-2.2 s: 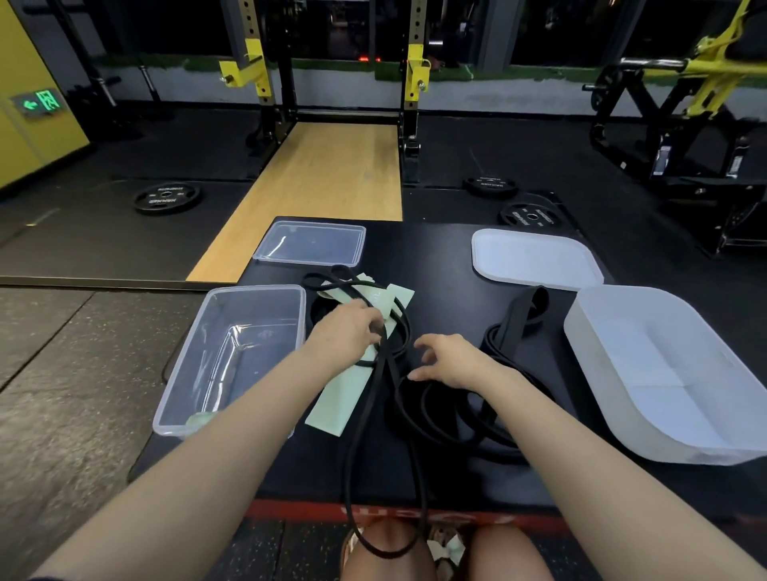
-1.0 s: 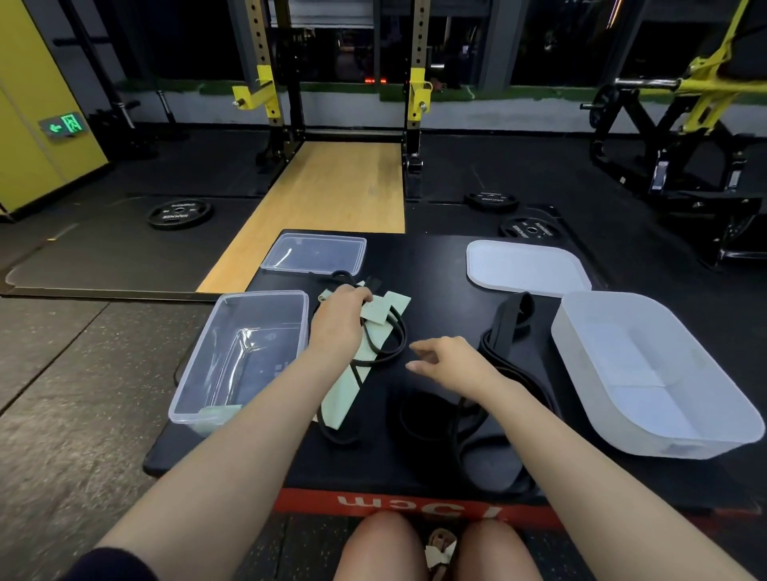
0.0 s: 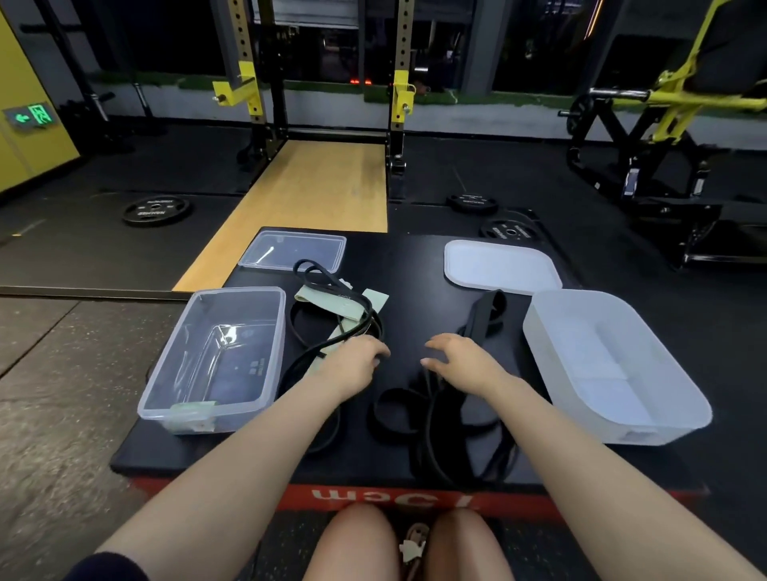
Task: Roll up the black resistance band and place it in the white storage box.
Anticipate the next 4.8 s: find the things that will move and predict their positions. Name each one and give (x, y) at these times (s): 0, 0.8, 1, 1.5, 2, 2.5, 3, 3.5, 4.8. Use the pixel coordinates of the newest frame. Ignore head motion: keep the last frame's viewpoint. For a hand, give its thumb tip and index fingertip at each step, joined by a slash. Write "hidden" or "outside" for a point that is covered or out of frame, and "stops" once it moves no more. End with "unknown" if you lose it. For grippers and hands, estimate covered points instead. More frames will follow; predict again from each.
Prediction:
wide black resistance band: (453, 410) (477, 422) (479, 422) (514, 445) (544, 425) (593, 535) hidden hidden (493, 325)
left hand: (371, 355)/(387, 348) (400, 366)/(415, 358) (405, 325)/(418, 324) (448, 303)/(451, 293) (473, 251)/(465, 209) (537, 105)/(532, 60) unknown
right hand: (422, 359)/(426, 341) (447, 368)/(464, 384) (445, 363)/(442, 360) (439, 338)/(443, 316) (483, 251)/(493, 249) (539, 157)/(557, 107) outside outside (478, 318)/(458, 316)

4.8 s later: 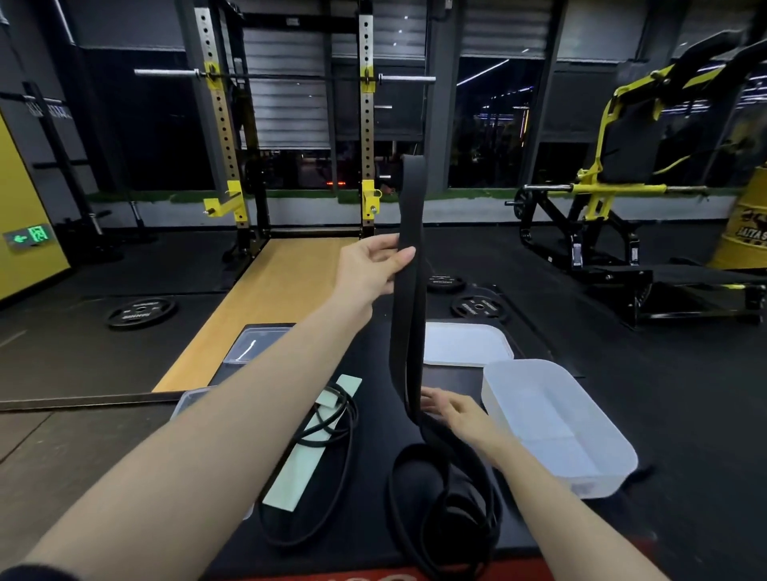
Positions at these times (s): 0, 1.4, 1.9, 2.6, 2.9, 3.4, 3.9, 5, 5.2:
wide black resistance band: (413, 395) (396, 463) (402, 516) (375, 502) (377, 470) (388, 464) (389, 456) (408, 431) (410, 426)
left hand: (411, 254)/(406, 240) (403, 353)/(398, 342) (405, 405)/(400, 386) (380, 404)/(374, 388) (390, 395)/(386, 379) (394, 374)/(385, 365) (385, 330)/(381, 316) (417, 268)/(408, 261) (409, 332)/(408, 323)
right hand: (425, 392)/(411, 392) (422, 500)/(410, 498) (393, 550)/(394, 551) (392, 473)/(375, 467) (411, 348)/(392, 362) (397, 358)/(403, 342) (399, 344)/(398, 335) (420, 318)/(418, 311) (420, 334)/(419, 329)

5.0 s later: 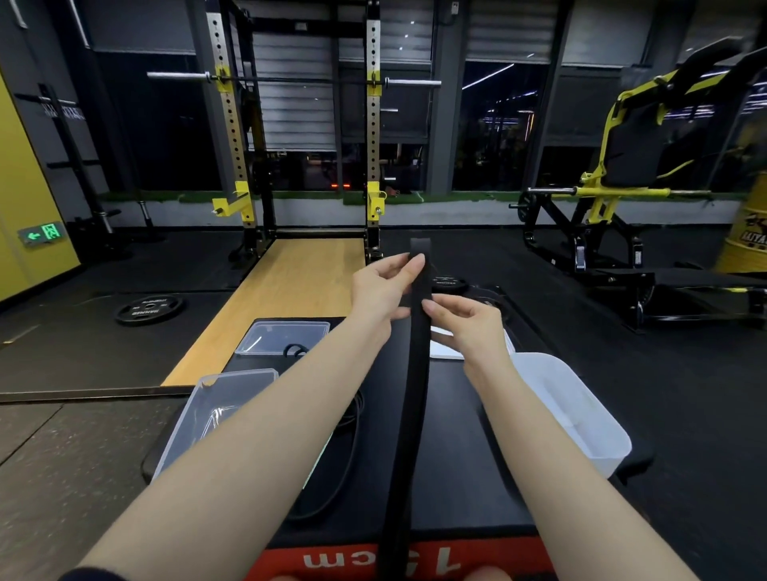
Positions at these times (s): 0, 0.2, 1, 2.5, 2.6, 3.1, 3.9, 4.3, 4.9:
wide black resistance band: (413, 407) (415, 406) (402, 382) (389, 367) stops
left hand: (423, 257)/(415, 251) (415, 319)/(414, 311) (400, 331)/(398, 329) (383, 327)/(380, 320) (386, 332)/(385, 326) (387, 334)/(385, 328) (381, 320)/(377, 316) (378, 317)/(376, 313) (379, 325)/(377, 320)
right hand: (425, 305)/(424, 298) (425, 322)/(424, 318) (402, 327)/(402, 327) (385, 324)/(390, 330) (388, 320)/(393, 327) (384, 322)/(383, 324) (381, 331)/(383, 331) (379, 321)/(377, 320) (379, 319)/(381, 306)

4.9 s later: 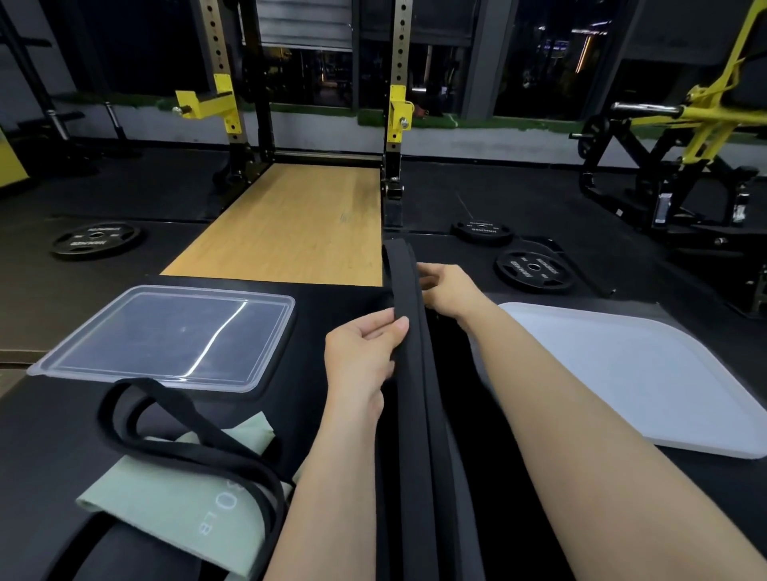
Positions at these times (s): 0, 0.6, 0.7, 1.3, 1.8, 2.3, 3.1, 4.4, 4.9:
wide black resistance band: (419, 407) (422, 417) (422, 427) (419, 473) (420, 481) (428, 484) (432, 485) (424, 494) (430, 494)
left hand: (410, 322)/(405, 309) (411, 333)/(404, 321) (412, 336)/(403, 324) (409, 333)/(398, 322) (416, 332)/(409, 319) (418, 324)/(400, 312) (432, 367)/(423, 357) (417, 348)/(408, 340) (426, 358)/(419, 355)
right hand: (405, 297)/(410, 268) (425, 268)/(421, 259) (427, 278)/(420, 256) (420, 373)/(427, 384) (429, 377)/(421, 380) (418, 383)/(423, 364) (422, 338)/(426, 342) (424, 371)/(434, 379) (421, 346)/(440, 342)

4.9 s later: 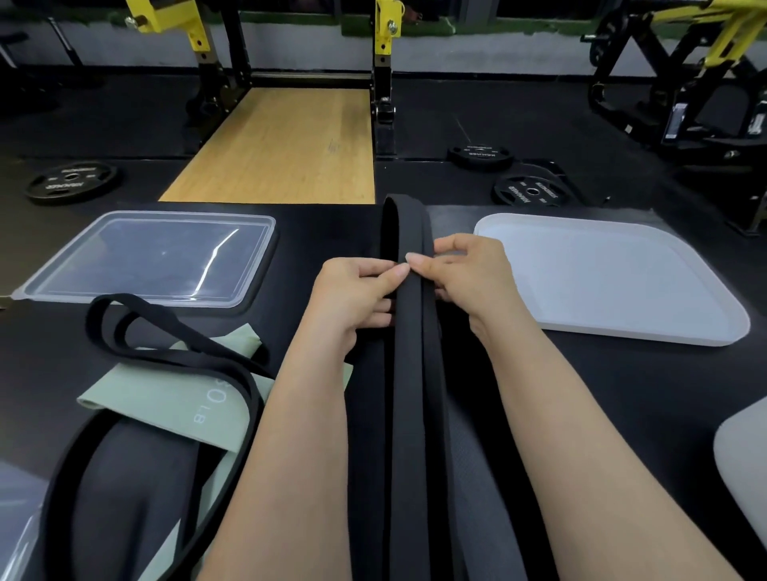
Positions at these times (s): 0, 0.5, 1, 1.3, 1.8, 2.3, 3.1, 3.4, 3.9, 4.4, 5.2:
wide black resistance band: (412, 389) (403, 393) (400, 404) (398, 393) (406, 391) (406, 394) (406, 387) (406, 391) (410, 410) (412, 429) (420, 499)
left hand: (407, 267)/(402, 267) (398, 257)/(391, 253) (391, 255)/(393, 253) (400, 268)/(402, 273) (408, 264)/(401, 259) (405, 245)/(393, 251) (394, 238)/(394, 240) (395, 247)/(400, 247) (411, 264)/(407, 262) (404, 337)/(394, 322) (412, 407)/(399, 371)
right hand: (401, 255)/(421, 250) (400, 280)/(411, 293) (403, 282)/(410, 267) (406, 257)/(416, 249) (407, 262)/(412, 259) (415, 253)/(414, 244) (387, 292)/(411, 294) (396, 279)/(410, 278) (408, 271)/(424, 281) (415, 278)/(426, 284) (429, 399)/(436, 388)

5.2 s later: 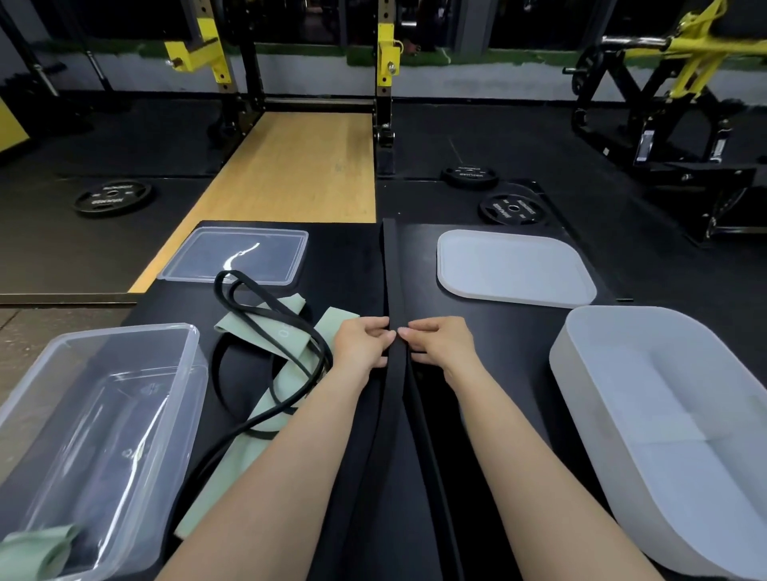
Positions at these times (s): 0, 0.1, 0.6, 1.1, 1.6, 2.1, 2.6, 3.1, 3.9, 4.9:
wide black resistance band: (395, 383) (397, 380) (398, 373) (402, 355) (402, 347) (400, 339) (405, 328) (400, 313) (399, 352) (397, 409)
left hand: (392, 334)/(386, 319) (391, 330)/(385, 317) (390, 311)/(381, 279) (387, 255)/(377, 247) (403, 249)/(393, 252) (387, 255)/(384, 237) (397, 236)/(397, 235) (390, 224)/(379, 208) (391, 312)/(386, 293) (392, 457)/(391, 424)
right hand: (401, 328)/(406, 326) (399, 332)/(407, 325) (400, 305)/(409, 281) (408, 266)/(403, 269) (399, 253)/(403, 247) (398, 259)/(395, 245) (400, 229)/(401, 235) (394, 217)/(394, 211) (401, 313)/(411, 299) (411, 453)/(409, 429)

